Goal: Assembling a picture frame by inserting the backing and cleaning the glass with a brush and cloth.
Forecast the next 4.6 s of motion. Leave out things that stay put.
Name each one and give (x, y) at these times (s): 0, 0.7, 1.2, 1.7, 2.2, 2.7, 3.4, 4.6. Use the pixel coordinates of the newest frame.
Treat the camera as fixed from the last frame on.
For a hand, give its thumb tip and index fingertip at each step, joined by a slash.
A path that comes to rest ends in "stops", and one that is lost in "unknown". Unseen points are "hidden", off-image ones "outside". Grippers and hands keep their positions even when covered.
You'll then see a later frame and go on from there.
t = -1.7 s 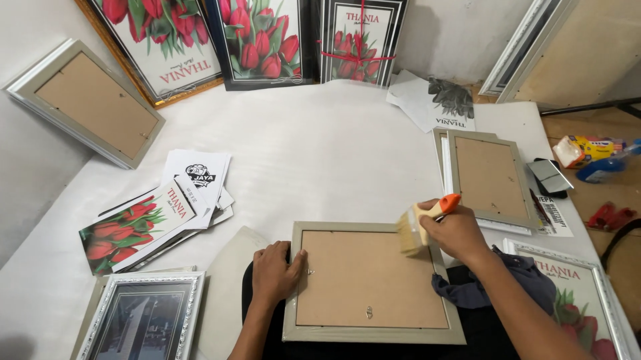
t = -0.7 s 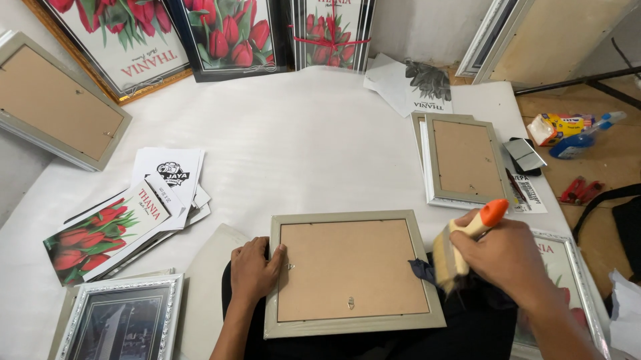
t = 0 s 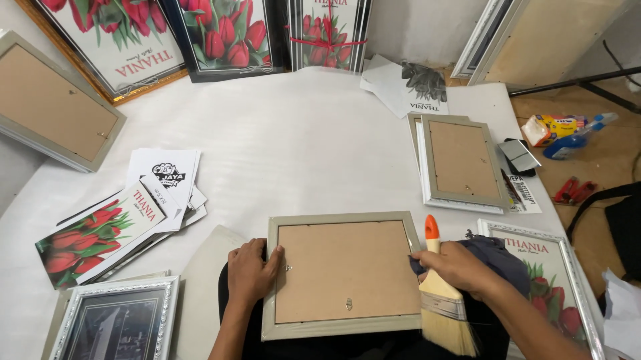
paintbrush with orange-tipped handle: (439, 290) (451, 238) (429, 191) (354, 260) (412, 282) (430, 213) (423, 253) (312, 252)
dark gray cloth: (491, 264) (491, 274) (474, 261) stops
right hand: (419, 258)/(423, 275) (460, 216)/(448, 223) (430, 186)/(429, 191) (362, 265)/(352, 249) (416, 275)/(407, 280) (434, 215)/(429, 205) (417, 237)/(435, 246) (313, 236)/(310, 242)

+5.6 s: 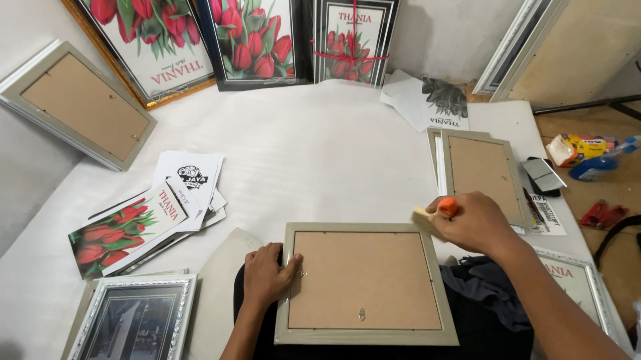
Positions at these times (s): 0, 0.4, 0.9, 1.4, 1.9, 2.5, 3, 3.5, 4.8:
paintbrush with orange-tipped handle: (433, 217) (429, 279) (385, 294) (420, 300) (443, 231) (333, 290) (358, 222) (394, 243) (423, 239)
right hand: (441, 220)/(432, 218) (426, 268)/(425, 270) (378, 283)/(380, 288) (425, 305)/(417, 301) (445, 242)/(442, 231) (335, 282)/(330, 281) (359, 219)/(359, 219) (397, 232)/(394, 232) (438, 239)/(445, 245)

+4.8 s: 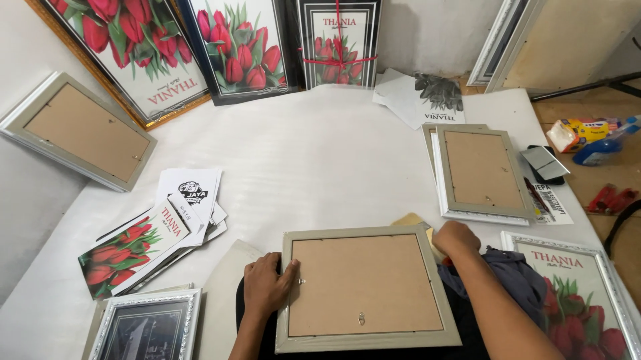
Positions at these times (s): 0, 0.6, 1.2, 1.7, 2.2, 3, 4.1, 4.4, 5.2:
paintbrush with orange-tipped handle: (426, 235) (396, 235) stops
brown backing board: (364, 285) (365, 285) (364, 284) (366, 284) (365, 284) (367, 284) (363, 284) (362, 283) (403, 217)
right hand: (440, 234)/(448, 240) (288, 290)/(297, 272) (295, 283)/(296, 279) (296, 278)/(303, 278) (299, 277)/(303, 286) (297, 278)/(304, 287) (333, 321)/(350, 281) (357, 341)/(350, 291) (431, 258)/(429, 245)

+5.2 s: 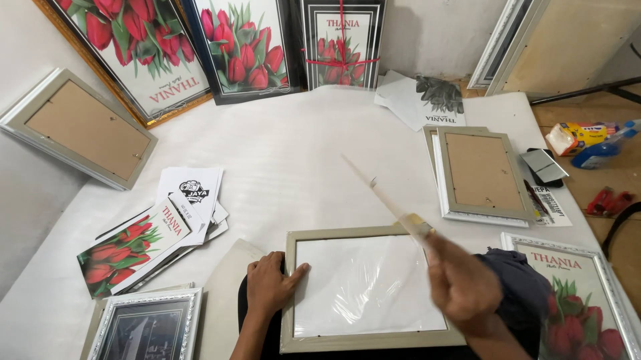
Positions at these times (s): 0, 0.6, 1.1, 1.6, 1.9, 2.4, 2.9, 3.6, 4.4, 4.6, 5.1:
brown backing board: (406, 217) (487, 231) (457, 241) (473, 243) stops
stack of printed tulip and logo sheets: (156, 235) (156, 235) (156, 235) (156, 235) (156, 235) (156, 235) (153, 224) (153, 227) (205, 217) stops
left hand: (307, 266)/(283, 260) (308, 264)/(284, 258) (308, 264)/(283, 258) (307, 264)/(283, 258) (298, 255)/(282, 252) (213, 238)/(217, 241) (177, 229)/(188, 236) (181, 234)/(184, 234) (227, 252)/(231, 258) (241, 249)/(240, 253) (226, 241)/(224, 226)
right hand: (436, 257)/(434, 244) (493, 229)/(488, 227) (437, 247)/(436, 228) (416, 240)/(432, 236) (413, 241)/(427, 239) (414, 242)/(426, 237) (417, 254)/(430, 248) (414, 253)/(431, 249) (416, 249)/(434, 245) stops

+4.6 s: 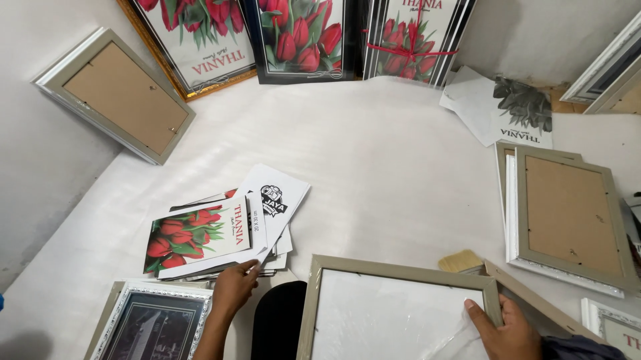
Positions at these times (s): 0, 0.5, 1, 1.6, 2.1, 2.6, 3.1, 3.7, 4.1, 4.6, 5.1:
beige picture frame: (401, 322) (398, 322) (394, 323) (393, 337) (396, 336) (396, 346) (393, 343) (396, 351) (411, 346) (408, 350) (412, 352)
stack of printed tulip and logo sheets: (223, 228) (220, 228) (220, 229) (217, 240) stops
white paper sheet: (401, 321) (398, 321) (394, 322) (393, 336) (396, 335) (396, 346) (393, 343) (396, 350) (411, 346) (402, 348) (501, 235)
left hand: (258, 267)/(257, 267) (244, 251)/(243, 234) (250, 256)/(247, 256) (234, 255)/(235, 257) (283, 266)/(280, 252) (336, 307)/(334, 302) outside (331, 346)/(320, 294) (352, 305)/(313, 261) stops
right hand: (470, 307)/(491, 305) (467, 305)/(493, 303) (465, 303)/(484, 301) (464, 304)/(484, 301) (468, 301)/(486, 298) (475, 301)/(479, 302) (485, 299)/(479, 311) (460, 313)/(487, 277) (467, 330)/(489, 285) (454, 355)/(456, 330) (568, 289)/(596, 248)

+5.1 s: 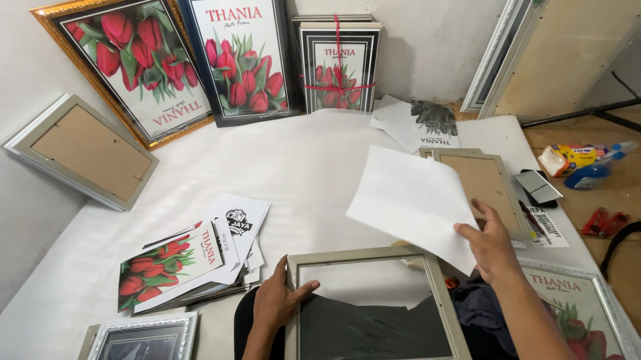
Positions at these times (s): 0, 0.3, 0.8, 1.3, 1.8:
white paper sheet: (415, 204) (492, 185) (550, 237) (471, 192) (430, 148)
right hand: (459, 229)/(473, 201) (529, 222)/(556, 209) (588, 288)/(589, 284) (512, 231)/(509, 230) (450, 177)/(446, 182)

